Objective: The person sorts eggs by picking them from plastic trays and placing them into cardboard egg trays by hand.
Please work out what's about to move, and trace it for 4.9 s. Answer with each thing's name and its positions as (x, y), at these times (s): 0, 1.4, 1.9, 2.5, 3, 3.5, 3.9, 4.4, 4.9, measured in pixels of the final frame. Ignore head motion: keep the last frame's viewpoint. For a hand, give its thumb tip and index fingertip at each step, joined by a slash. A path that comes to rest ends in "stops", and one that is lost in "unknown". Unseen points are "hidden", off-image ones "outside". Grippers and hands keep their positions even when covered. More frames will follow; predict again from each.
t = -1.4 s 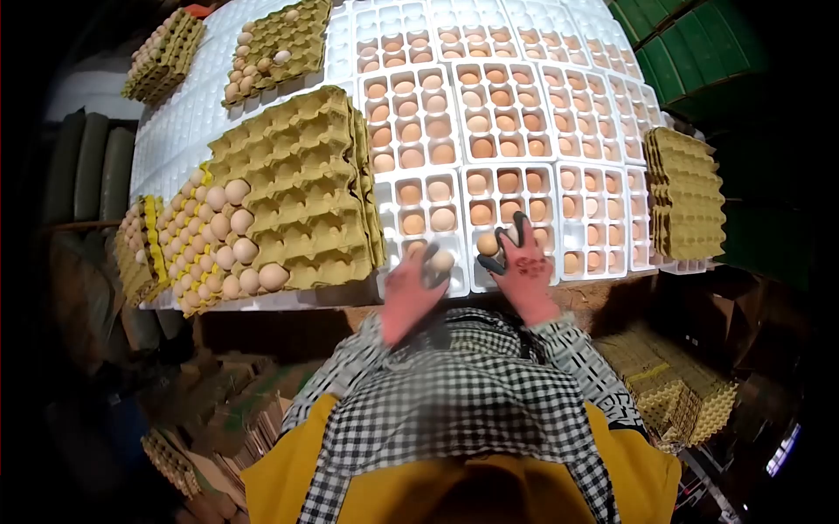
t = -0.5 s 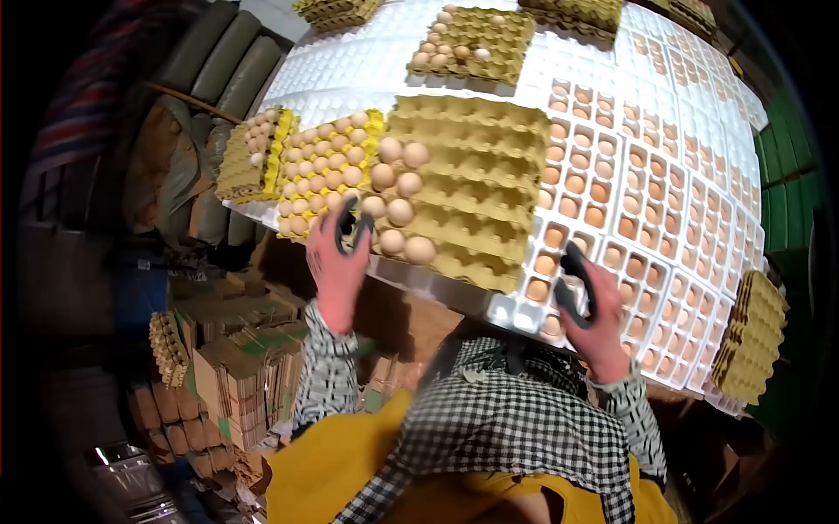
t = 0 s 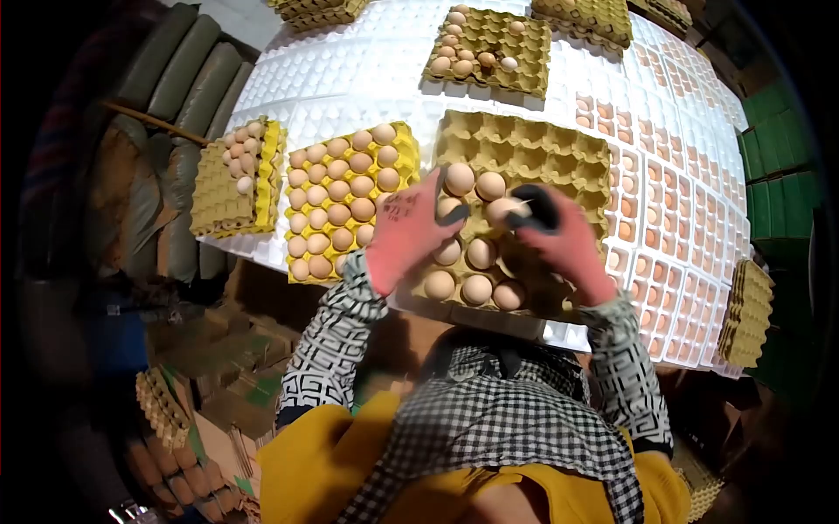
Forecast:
cardboard egg tray: (518, 210) (518, 210) (518, 210) (518, 210) (514, 219) (650, 268) (694, 278) stops
handful of eggs: (506, 210) (578, 328) hidden hidden hidden hidden hidden hidden hidden
handful of eggs: hidden (442, 266) (442, 266) (442, 266) (442, 266) (442, 266) (442, 266) (621, 276) (581, 286)
handful of eggs: (501, 295) (501, 295) (501, 295) (501, 295) (501, 295) (501, 295) (501, 295) (725, 337) (716, 348)
left hand: (458, 216)/(441, 180) (518, 337)/(516, 314) (419, 345)/(411, 327) (407, 207)/(407, 186) (445, 204)/(442, 167) (621, 263)/(606, 210) (667, 254)/(670, 227) (695, 321)/(705, 293) (638, 316)/(636, 284)
right hand: (513, 218)/(519, 194) (572, 354)/(588, 325) (498, 357)/(482, 343) (633, 258)/(623, 243) (585, 267)/(586, 251) (690, 321)/(695, 300) (727, 308)/(726, 297) (737, 361)/(747, 333) (717, 357)/(727, 327)

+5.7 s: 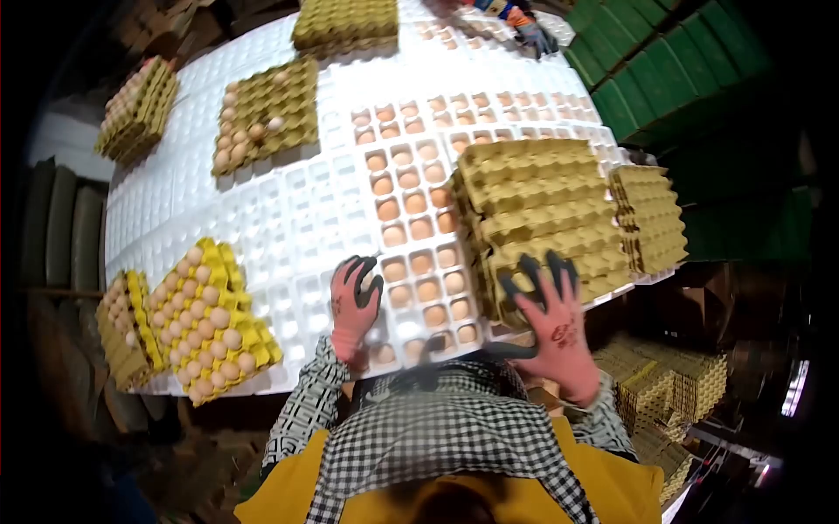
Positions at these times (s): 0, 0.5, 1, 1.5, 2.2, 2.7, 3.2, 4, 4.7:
cardboard egg tray: (544, 223) (671, 206) (656, 214) stops
handful of eggs: hidden (504, 176) (512, 171) (471, 151) (470, 203) (312, 199) (312, 187) stops
handful of eggs: hidden (591, 169) (601, 169) (563, 149) (543, 176) (326, 152) (333, 168) hidden hidden
handful of eggs: hidden hidden hidden hidden hidden hidden hidden (561, 157) (508, 197)
left hand: (381, 286)/(374, 262) (509, 279)/(511, 250) (513, 178)/(515, 146) (478, 158)/(472, 145) (480, 208)/(471, 198) (321, 205)/(306, 190) (306, 176)/(298, 161) (577, 166)/(569, 146) (502, 205)/(495, 175)
right hand: (499, 333)/(497, 285) (676, 268)/(679, 242) (609, 183)/(610, 155) (557, 160)/(555, 146) (550, 196)/(542, 185) (334, 159)/(343, 145) (352, 176)/(357, 144) (584, 165)/(599, 165) (600, 187)/(599, 161)

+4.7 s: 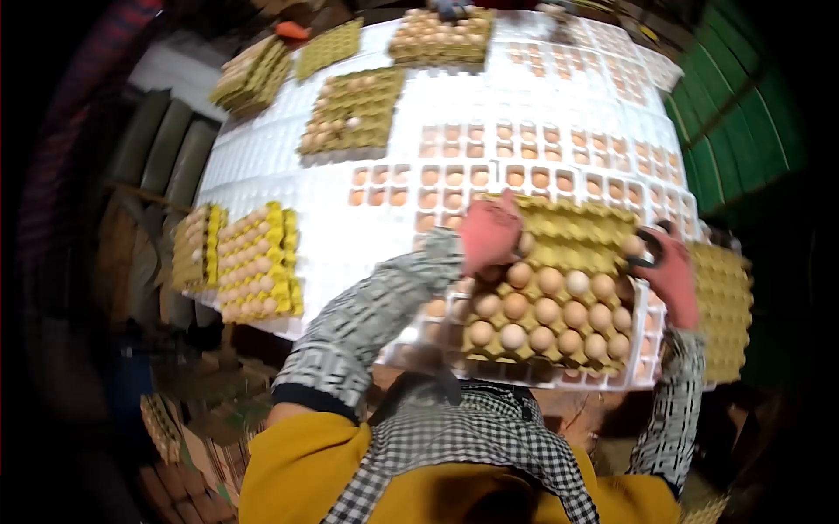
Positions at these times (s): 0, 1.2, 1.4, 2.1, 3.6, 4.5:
handful of eggs: (519, 242) (343, 226) hidden hidden hidden hidden
handful of eggs: (637, 246) (373, 237) hidden hidden hidden hidden
handful of eggs: hidden (497, 271) (497, 271) (516, 272) (306, 279) hidden
handful of eggs: hidden hidden hidden (582, 284) (348, 290) hidden
left hand: (509, 249)/(512, 216) (356, 238)/(353, 221) (420, 262)/(424, 228) (509, 290)/(516, 256) (311, 274)/(314, 262) (399, 316)/(401, 287)
right hand: (637, 260)/(644, 228) (386, 262)/(390, 232) (518, 277)/(527, 235) (587, 292)/(587, 276) (355, 307)/(352, 289) (535, 328)/(549, 299)

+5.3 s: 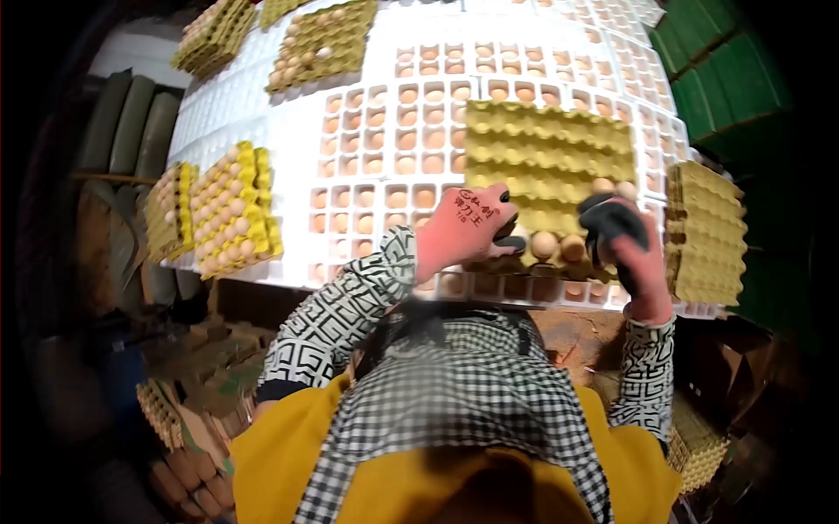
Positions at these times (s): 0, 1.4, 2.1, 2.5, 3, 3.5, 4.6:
handful of eggs: (506, 229) (286, 274) hidden hidden hidden hidden hidden
handful of eggs: (603, 229) (287, 245) hidden hidden hidden hidden hidden
handful of eggs: hidden hidden (596, 182) (595, 175) (565, 193) (342, 185) hidden
handful of eggs: hidden hidden (610, 221) (629, 224) (631, 193) (628, 183) (298, 125)
left hand: (510, 249)/(501, 227) (302, 289)/(292, 270) (575, 203)/(586, 169) (613, 201)/(608, 181) (580, 220)/(586, 194) (367, 202)/(353, 172) (293, 143)/(287, 132)
right hand: (585, 244)/(587, 208) (290, 264)/(280, 238) (607, 229)/(638, 219) (625, 230)/(645, 227) (642, 216)/(633, 181) (618, 206)/(627, 168) (295, 136)/(293, 119)

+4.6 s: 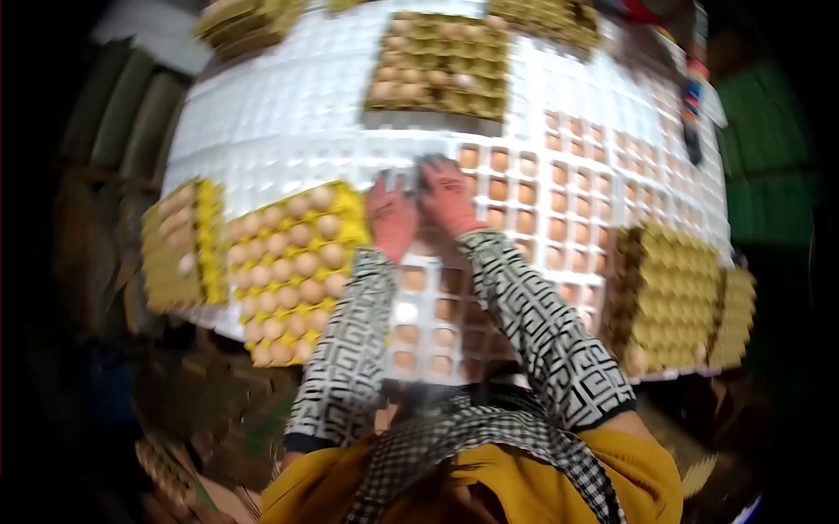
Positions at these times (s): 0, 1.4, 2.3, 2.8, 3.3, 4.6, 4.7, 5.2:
cardboard egg tray: (674, 299) (674, 299) (730, 298) (737, 314) stops
cardboard tray full of eggs: hidden hidden (624, 284) (624, 284) (637, 286) (528, 293) stops
handful of eggs: hidden hidden hidden hidden (665, 251) (487, 215) (450, 193) (494, 202)
handful of eggs: hidden hidden hidden hidden hidden (581, 222) (651, 220) (664, 234)
left hand: (409, 196)/(397, 177) (419, 193)/(402, 172) (685, 344)/(704, 310) (640, 353)/(652, 323) (651, 324)/(632, 301) (499, 225)/(507, 192) (482, 211)/(484, 179) (510, 211)/(516, 182)
right hand: (423, 191)/(423, 166) (445, 176)/(447, 141) (748, 363)/(755, 353) (734, 356)/(733, 356) (715, 314)/(710, 308) (598, 236)/(592, 200) (648, 238)/(642, 204) (667, 241)/(657, 210)

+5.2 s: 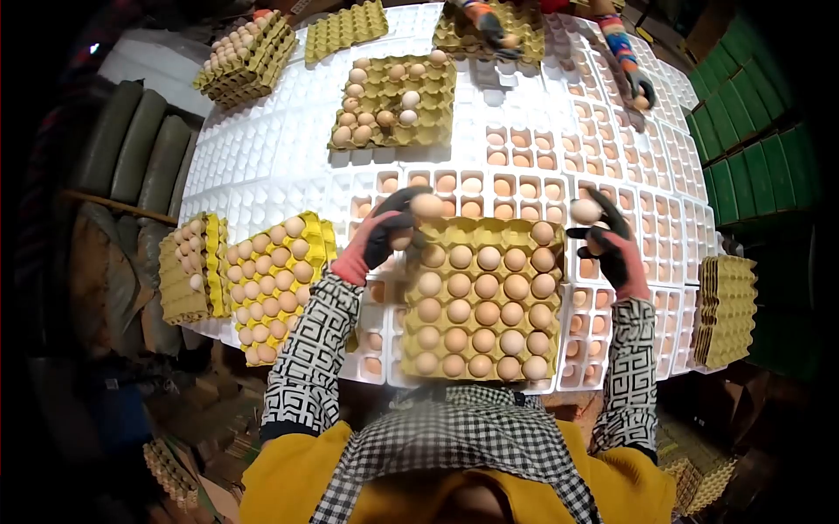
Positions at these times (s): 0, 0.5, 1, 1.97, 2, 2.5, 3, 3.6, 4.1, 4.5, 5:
partly filled cardboard egg tray: (393, 103) (393, 103) (393, 103) (393, 103) (393, 103) (396, 101) (508, 126) (607, 159) (606, 166) stops
handful of eggs: (417, 216) (435, 229) (349, 192) hidden hidden hidden hidden hidden hidden hidden hidden
handful of eggs: (587, 220) (549, 232) (468, 142) (372, 161) (385, 160) (456, 128) (601, 167) (661, 191) (434, 133) (452, 135) (452, 135)
handful of eggs: hidden hidden hidden hidden hidden hidden hidden hidden (420, 243) (422, 250) (455, 266)
handful of eggs: hidden hidden hidden hidden hidden hidden hidden hidden hidden (481, 253) (545, 231)
left hand: (416, 219)/(430, 196) (451, 270)/(448, 247) (358, 187)/(344, 178) (316, 169)/(309, 157) (311, 163)/(303, 154) (337, 116)/(344, 123) (443, 152)/(444, 152) (513, 164)/(510, 161) (403, 255)/(398, 227) (422, 261)/(420, 234) (460, 295)/(457, 267)
right hand: (588, 225)/(580, 198) (543, 242)/(564, 236) (477, 147)/(458, 137) (367, 153)/(361, 150) (377, 144)/(371, 143) (435, 114)/(445, 125) (585, 142)/(580, 135) (655, 182)/(663, 179) (437, 135)/(432, 115) (494, 264)/(477, 231) (545, 241)/(546, 216)

